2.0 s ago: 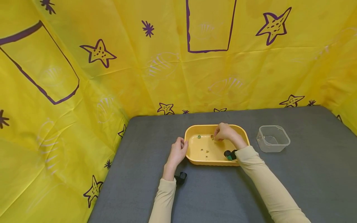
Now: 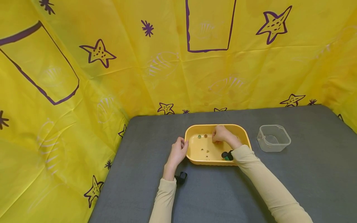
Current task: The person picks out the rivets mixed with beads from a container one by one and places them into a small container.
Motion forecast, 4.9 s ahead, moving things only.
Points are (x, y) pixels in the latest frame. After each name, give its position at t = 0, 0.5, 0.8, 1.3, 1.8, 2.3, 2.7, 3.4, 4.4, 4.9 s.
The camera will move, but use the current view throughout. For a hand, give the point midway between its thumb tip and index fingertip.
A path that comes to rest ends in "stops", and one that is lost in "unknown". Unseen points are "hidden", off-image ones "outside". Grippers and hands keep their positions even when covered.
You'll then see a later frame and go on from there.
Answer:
small metal rivet: hidden hidden hidden (215, 143) (215, 141) (218, 137) (222, 136) (227, 134) (236, 130) (242, 129)
right hand: (214, 142) (214, 142) (214, 142) (215, 141) (214, 140) (216, 137) (221, 136) (226, 134) (235, 131) (241, 129)

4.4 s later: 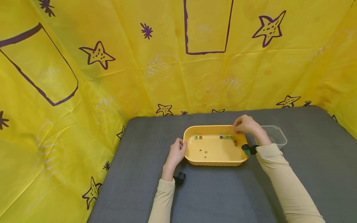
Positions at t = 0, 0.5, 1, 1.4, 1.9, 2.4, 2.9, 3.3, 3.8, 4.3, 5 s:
small metal rivet: (234, 131) (239, 130) (244, 130) (248, 130) (253, 129) (259, 130) (261, 131) (263, 132) (266, 133) (267, 134) hidden
right hand: (233, 131) (238, 130) (244, 129) (248, 129) (253, 129) (258, 130) (261, 131) (263, 133) (266, 133) stops

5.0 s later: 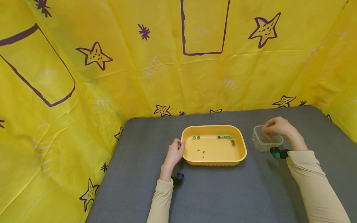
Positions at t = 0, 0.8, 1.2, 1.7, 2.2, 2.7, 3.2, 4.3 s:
right hand: (263, 132) (258, 130) (251, 128) (241, 127) (233, 130) (227, 133) (222, 135) (213, 140)

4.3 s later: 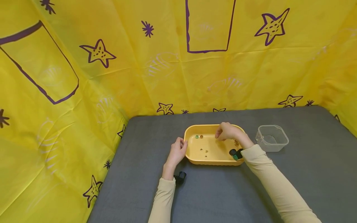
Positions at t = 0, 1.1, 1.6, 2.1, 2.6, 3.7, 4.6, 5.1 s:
right hand: (217, 139) (209, 147) (207, 149) (206, 151) (205, 152) (205, 152) (206, 150) (207, 149)

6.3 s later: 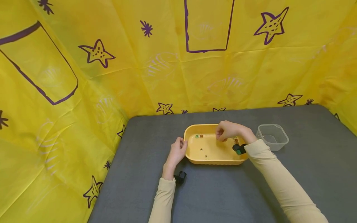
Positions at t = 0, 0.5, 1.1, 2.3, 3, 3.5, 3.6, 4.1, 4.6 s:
small metal rivet: (217, 139) (222, 137) (229, 136) (238, 132) (245, 132) (251, 131) (252, 131) (256, 131) (260, 130)
right hand: (218, 141) (223, 139) (229, 137) (239, 134) (246, 133) (251, 132) (253, 132) (256, 131) (261, 131)

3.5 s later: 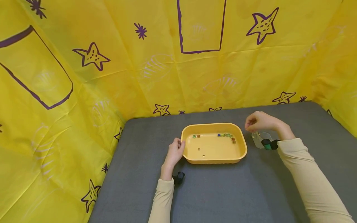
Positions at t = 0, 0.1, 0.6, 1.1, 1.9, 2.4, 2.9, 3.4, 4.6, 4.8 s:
small metal rivet: (246, 129) (247, 130) (251, 129) (255, 128) (259, 130) (263, 131) (264, 132) hidden hidden hidden
right hand: (247, 130) (248, 130) (252, 129) (256, 129) (261, 130) (263, 131) (264, 132) (264, 131) (247, 129) (244, 129)

